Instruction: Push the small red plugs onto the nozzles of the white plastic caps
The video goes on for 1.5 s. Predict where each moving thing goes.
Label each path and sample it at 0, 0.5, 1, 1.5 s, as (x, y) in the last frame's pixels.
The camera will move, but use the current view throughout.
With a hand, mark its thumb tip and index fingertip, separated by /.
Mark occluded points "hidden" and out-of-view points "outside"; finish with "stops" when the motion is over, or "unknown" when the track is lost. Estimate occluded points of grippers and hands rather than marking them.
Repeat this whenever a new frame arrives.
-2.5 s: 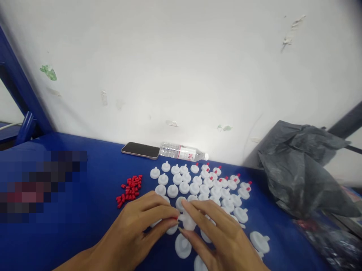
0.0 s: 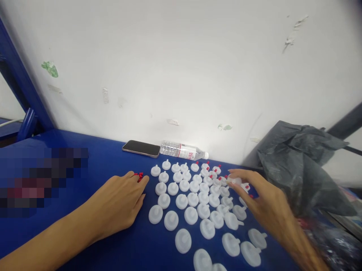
white plastic nozzle cap: hidden (226, 189) (212, 208) (200, 226)
left hand: (139, 188)/(141, 191) (133, 192)/(137, 199) (164, 194)/(170, 190) (179, 229)/(193, 223)
right hand: (233, 180)/(229, 178) (225, 189)/(221, 187) (208, 214)/(214, 201) (183, 254)/(197, 224)

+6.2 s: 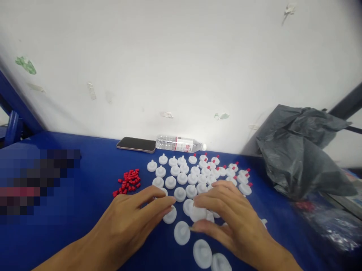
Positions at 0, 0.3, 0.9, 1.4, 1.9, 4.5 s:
white plastic nozzle cap: (198, 212) (193, 224) (191, 217) (192, 220) (186, 224) hidden
right hand: (192, 225)/(196, 209) (182, 246)/(192, 219) (185, 236)/(185, 214) (188, 229)/(184, 223) (196, 240)/(181, 237) (182, 234)/(180, 219)

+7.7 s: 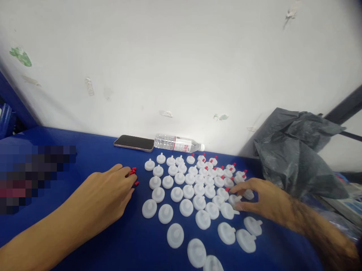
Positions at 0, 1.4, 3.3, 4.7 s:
white plastic nozzle cap: (235, 200) (189, 214) (241, 178) (236, 199)
small red plug: hidden hidden (235, 173) (242, 194)
right hand: (237, 201)/(232, 196) (189, 222)/(177, 199) (234, 173)/(235, 174) (232, 177)/(237, 184)

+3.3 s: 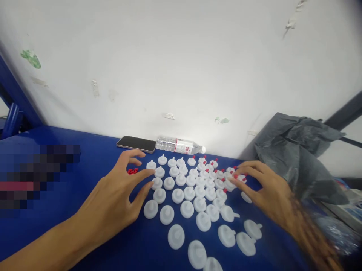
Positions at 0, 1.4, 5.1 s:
white plastic nozzle cap: (241, 181) (237, 201) (237, 201)
small red plug: (235, 175) (242, 197) (242, 197)
right hand: (234, 176)/(235, 177) (232, 180)/(237, 187) unknown

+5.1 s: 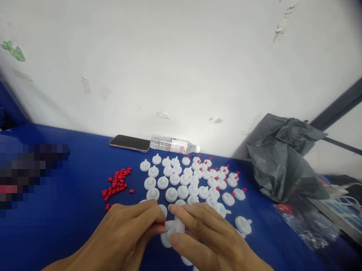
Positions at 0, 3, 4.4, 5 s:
white plastic nozzle cap: hidden (196, 212) hidden (218, 182)
small red plug: hidden (164, 210) (168, 226) (207, 178)
left hand: (158, 218)/(165, 237) (157, 209)/(169, 208) (152, 228)/(170, 243) (130, 177)/(134, 180)

